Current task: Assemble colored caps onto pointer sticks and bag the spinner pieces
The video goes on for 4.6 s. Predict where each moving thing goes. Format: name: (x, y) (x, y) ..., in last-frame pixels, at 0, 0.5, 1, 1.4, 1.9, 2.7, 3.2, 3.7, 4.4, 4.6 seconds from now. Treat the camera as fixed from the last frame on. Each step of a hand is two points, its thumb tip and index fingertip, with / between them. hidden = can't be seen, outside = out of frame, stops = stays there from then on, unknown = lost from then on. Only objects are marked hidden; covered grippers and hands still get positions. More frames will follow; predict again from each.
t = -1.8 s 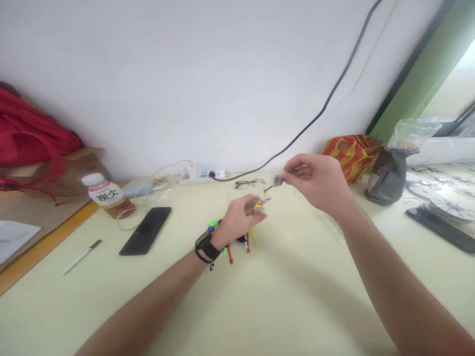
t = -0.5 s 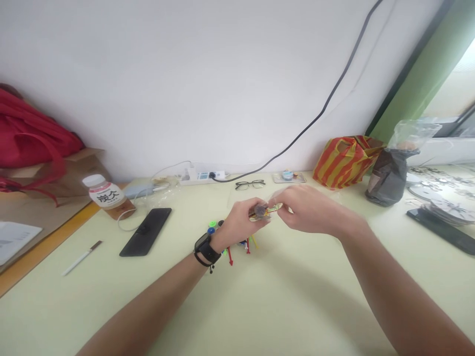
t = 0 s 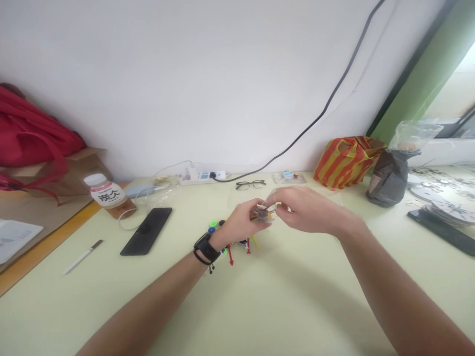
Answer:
clear zip bag of spinner pieces: (263, 217) (267, 217) (267, 222) (260, 270) (259, 272) (254, 273) (254, 274) (255, 285) (256, 292) (251, 286)
left hand: (274, 224)/(271, 214) (280, 222)/(278, 222) (275, 215)/(281, 219) (251, 243)/(254, 244) (248, 248)/(247, 236) (239, 238)/(243, 238) (246, 242)/(246, 236) (249, 247)/(248, 245) (254, 252)/(252, 255) (249, 247)/(247, 251)
right hand: (282, 208)/(271, 213) (272, 193)/(273, 199) (274, 200)/(269, 173) (270, 247)/(268, 243) (274, 236)/(267, 236) (274, 242)/(266, 245) (270, 234)/(265, 239) (263, 246)/(266, 255) (261, 253)/(264, 261) (266, 249)/(269, 257)

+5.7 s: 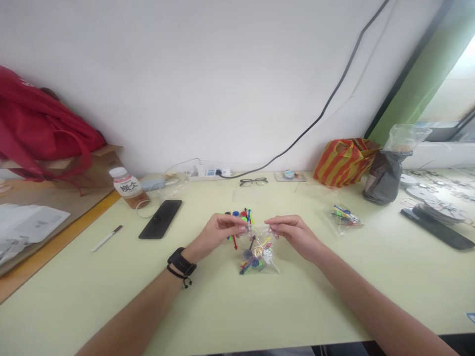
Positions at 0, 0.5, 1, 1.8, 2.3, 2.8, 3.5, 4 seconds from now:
clear zip bag of spinner pieces: (259, 252) (257, 247) (256, 245) (256, 239) (254, 242) (255, 245) (255, 242) (258, 248)

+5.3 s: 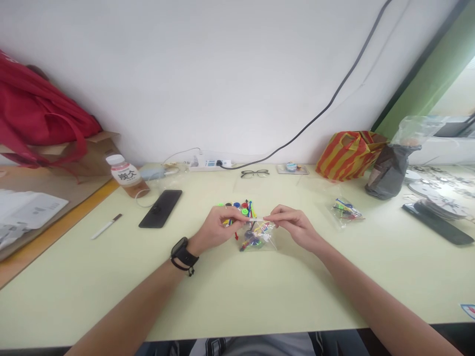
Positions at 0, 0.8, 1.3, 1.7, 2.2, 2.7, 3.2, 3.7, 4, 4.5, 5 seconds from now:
clear zip bag of spinner pieces: (256, 234) (258, 244) (257, 255) (257, 256) (303, 196) (302, 203) (309, 206) (319, 206) (323, 209) (325, 204) (325, 204)
clear bag of colored pointer sticks: (347, 211) (347, 211) (347, 211) (347, 211) (347, 211) (347, 211) (347, 211) (361, 225) (373, 238) (385, 230) (385, 230)
left hand: (246, 222)/(251, 223) (256, 226)/(254, 233) (258, 234)/(258, 237) (260, 235)/(253, 239) (244, 209)/(240, 215) (241, 208)/(238, 220) (243, 210)/(239, 222) (243, 212)/(241, 223) stops
right hand: (275, 220)/(264, 220) (266, 228)/(264, 234) (266, 234)/(265, 240) (266, 237)/(266, 242) (308, 196)/(308, 200) (294, 203)/(299, 204) (304, 208)/(307, 201) (317, 210)/(318, 202) (330, 208)/(335, 201) (341, 212)/(345, 206) (326, 207)/(333, 196)

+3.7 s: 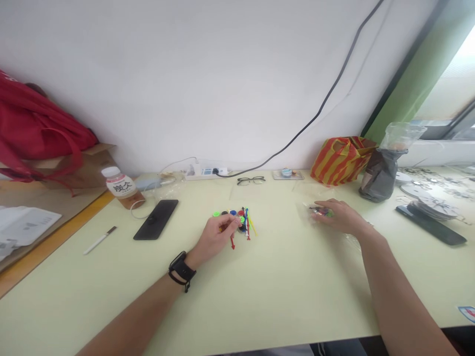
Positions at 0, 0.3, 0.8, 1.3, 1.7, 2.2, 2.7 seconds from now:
clear zip bag of spinner pieces: (315, 212) (320, 214) (321, 209) (321, 209) (327, 206) (339, 202) (343, 202)
clear bag of colored pointer sticks: (354, 231) (364, 243) (369, 237) stops
left hand: (240, 220)/(238, 232) (240, 220)/(238, 232) (241, 221)/(238, 232) (243, 222)/(240, 234) (240, 220)/(237, 232) (241, 220)/(238, 232) (220, 204)/(223, 209)
right hand: (314, 215)/(315, 207) (327, 213)/(332, 206) (338, 216)/(341, 210) (322, 212)/(329, 201) (328, 209)/(334, 206) (346, 198)/(350, 199) (309, 201)/(308, 196)

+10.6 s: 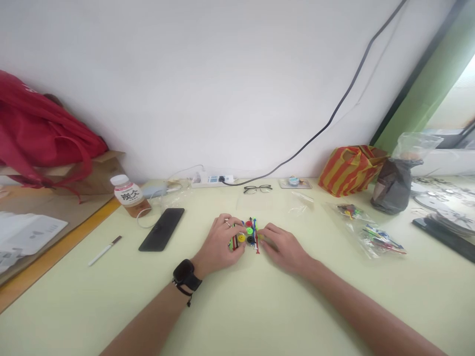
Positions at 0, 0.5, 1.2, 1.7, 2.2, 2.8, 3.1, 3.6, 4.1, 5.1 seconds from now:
yellow round cap: (241, 237) (244, 239) (264, 258) (264, 258) (264, 258) (264, 258) (267, 260) stops
yellow pointer stick: (262, 237) (264, 233) (267, 223) (262, 236) (260, 241) (267, 228) (272, 228) (271, 255) (269, 257) (265, 259)
left hand: (245, 242)/(249, 234) (245, 241)/(248, 239) (264, 267)/(268, 259) (253, 247)/(256, 242) (248, 241)/(253, 242) (261, 257)/(266, 252) (265, 261)/(267, 255) (262, 264)/(269, 261) (257, 257)/(271, 261) (258, 259)/(266, 246)
right hand: (266, 242)/(256, 237) (271, 237)/(267, 240) (277, 229)/(272, 228) (267, 246)/(257, 239) (263, 244)/(254, 240) (275, 234)/(262, 230) (284, 236)/(271, 231) (273, 253)/(267, 254) (274, 253)/(273, 253) (279, 249)/(275, 238)

